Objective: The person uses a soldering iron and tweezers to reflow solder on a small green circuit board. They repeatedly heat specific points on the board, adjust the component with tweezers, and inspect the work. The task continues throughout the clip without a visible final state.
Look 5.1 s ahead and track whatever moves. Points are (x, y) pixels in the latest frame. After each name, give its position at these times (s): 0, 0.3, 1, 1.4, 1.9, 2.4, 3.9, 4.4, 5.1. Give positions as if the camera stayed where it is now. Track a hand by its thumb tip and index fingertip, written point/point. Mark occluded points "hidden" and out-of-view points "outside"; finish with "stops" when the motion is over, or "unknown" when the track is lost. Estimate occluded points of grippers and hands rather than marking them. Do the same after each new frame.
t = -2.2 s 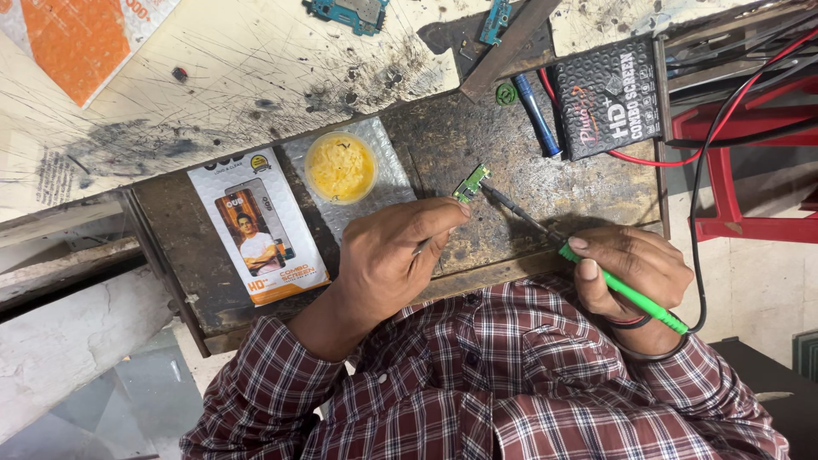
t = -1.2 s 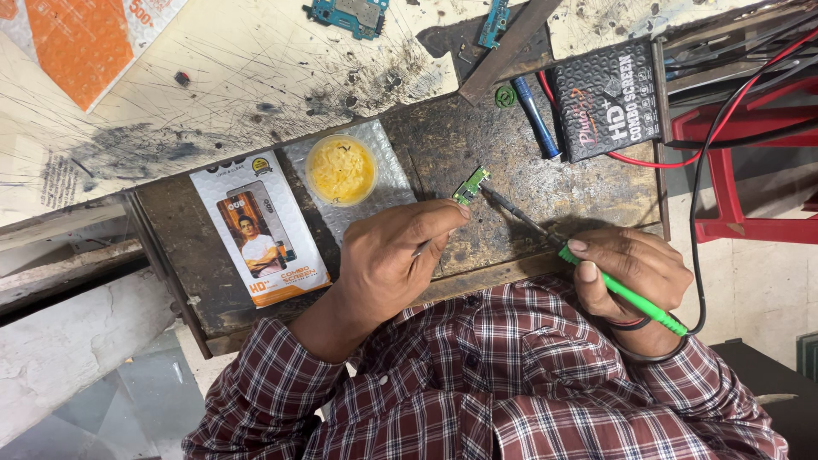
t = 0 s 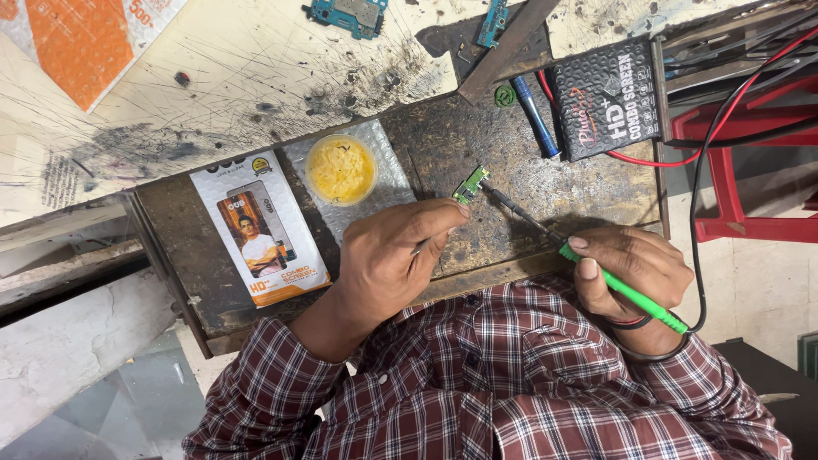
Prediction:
green-handled soldering iron: (575, 256) (579, 258) (590, 269) (581, 278) (585, 290) (599, 299) (551, 300) (553, 303) (547, 303)
metal tweezers: (422, 244) (424, 248) (436, 260) (432, 268) (437, 281) (439, 295) (361, 319) stops
left hand: (452, 223)/(458, 211) (454, 226)/(460, 215) (465, 237)/(473, 226) (461, 247)/(468, 236) (468, 260)/(473, 252) (468, 273)/(473, 266) (396, 291)/(393, 284) stops
right hand: (579, 253)/(581, 240) (581, 256)/(585, 243) (591, 267)/(594, 252) (585, 277)/(589, 265) (588, 288)/(591, 276) (610, 298)/(609, 282) (574, 297)/(572, 287) (575, 301)/(571, 284) (569, 303)/(567, 290)

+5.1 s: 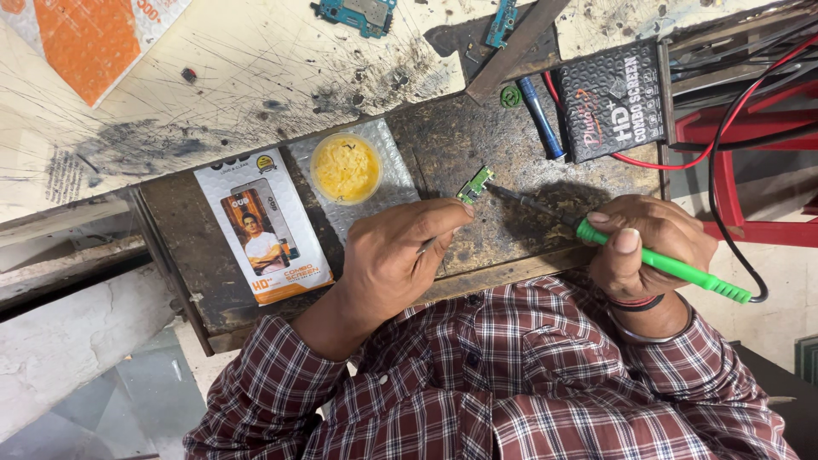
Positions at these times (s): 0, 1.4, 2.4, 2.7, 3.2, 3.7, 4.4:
green-handled soldering iron: (601, 236) (584, 219) (583, 227) (583, 227) (603, 220) (607, 215) (605, 209)
metal tweezers: (427, 244) (423, 202) (438, 212) (441, 212) (447, 191) (345, 164) (162, 113)
left hand: (457, 224)/(462, 209) (454, 180)/(458, 165) (468, 191)/(474, 178) (471, 191)/(476, 178) (475, 186)/(473, 170) (396, 185)/(397, 173) (180, 107)/(158, 111)
right hand: (627, 229)/(617, 227) (584, 218)/(589, 201) (585, 226)/(586, 211) (585, 224)/(587, 211) (618, 222)/(614, 203) (620, 214)/(615, 198) (618, 207)/(611, 194)

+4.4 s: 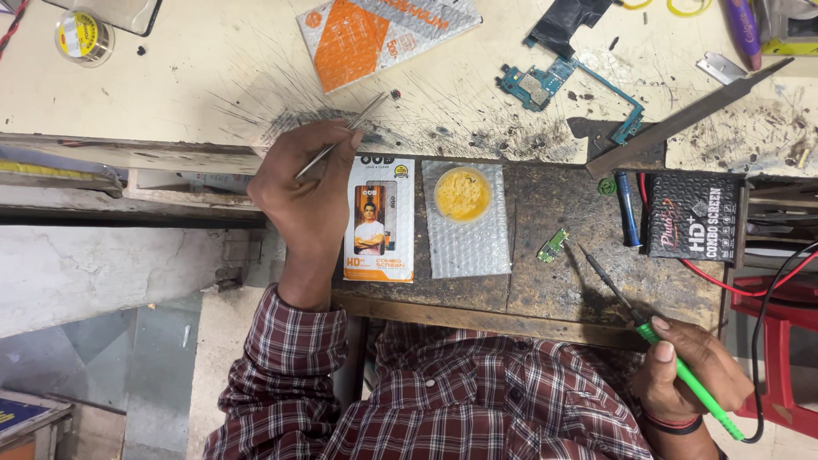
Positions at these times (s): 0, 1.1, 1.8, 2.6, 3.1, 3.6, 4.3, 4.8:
metal tweezers: (340, 137) (343, 130) (333, 127) (343, 129) (356, 139) (363, 141) (364, 134) (387, 165)
tiny metal component: (395, 95) (395, 95) (395, 95) (395, 95) (395, 95) (410, 92) (407, 84) (441, 110)
left hand: (353, 136)/(339, 134) (357, 132)/(342, 123) (346, 126)/(328, 121) (353, 132)/(338, 128) (368, 142)/(353, 140) (373, 145)/(358, 144) (367, 138)/(363, 136) (386, 170)/(373, 181)
right hand: (665, 338)/(660, 325) (661, 330)/(660, 320) (661, 328)/(661, 315) (659, 324)/(660, 314) (659, 324)/(659, 311) (659, 324)/(660, 312) (657, 323)/(659, 313) (667, 335)/(665, 319)

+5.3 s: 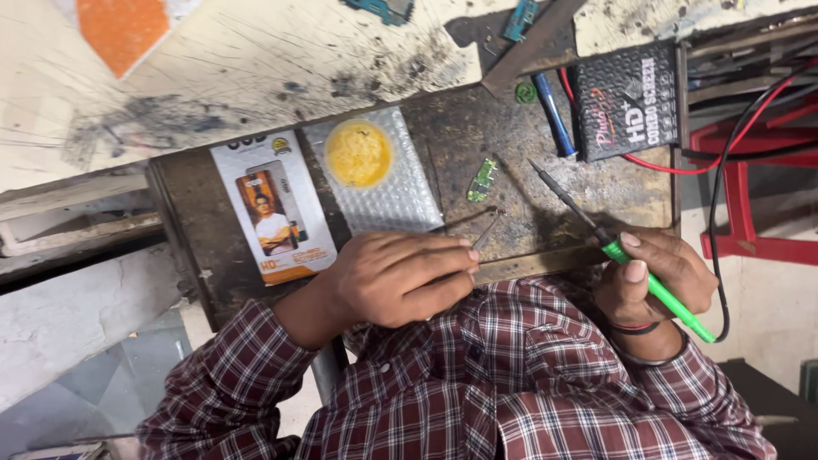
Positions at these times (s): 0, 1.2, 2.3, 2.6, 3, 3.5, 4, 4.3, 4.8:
green-handled soldering iron: (619, 252) (624, 253) (632, 269) (625, 270) (619, 270) (613, 268) stops
metal tweezers: (468, 250) (465, 233) (465, 225) stops
tiny metal component: (493, 210) (500, 199) (498, 192) stops
left hand: (459, 282)/(463, 278) (461, 262)/(457, 256) (464, 259)/(458, 244) stops
right hand: (635, 262)/(630, 235) (641, 264)/(639, 238) (651, 266)/(647, 248) (639, 263)/(643, 253) (630, 263)/(637, 253) (625, 258)/(629, 250) (618, 256)/(626, 246) (613, 258)/(622, 249) (610, 257)/(619, 247)

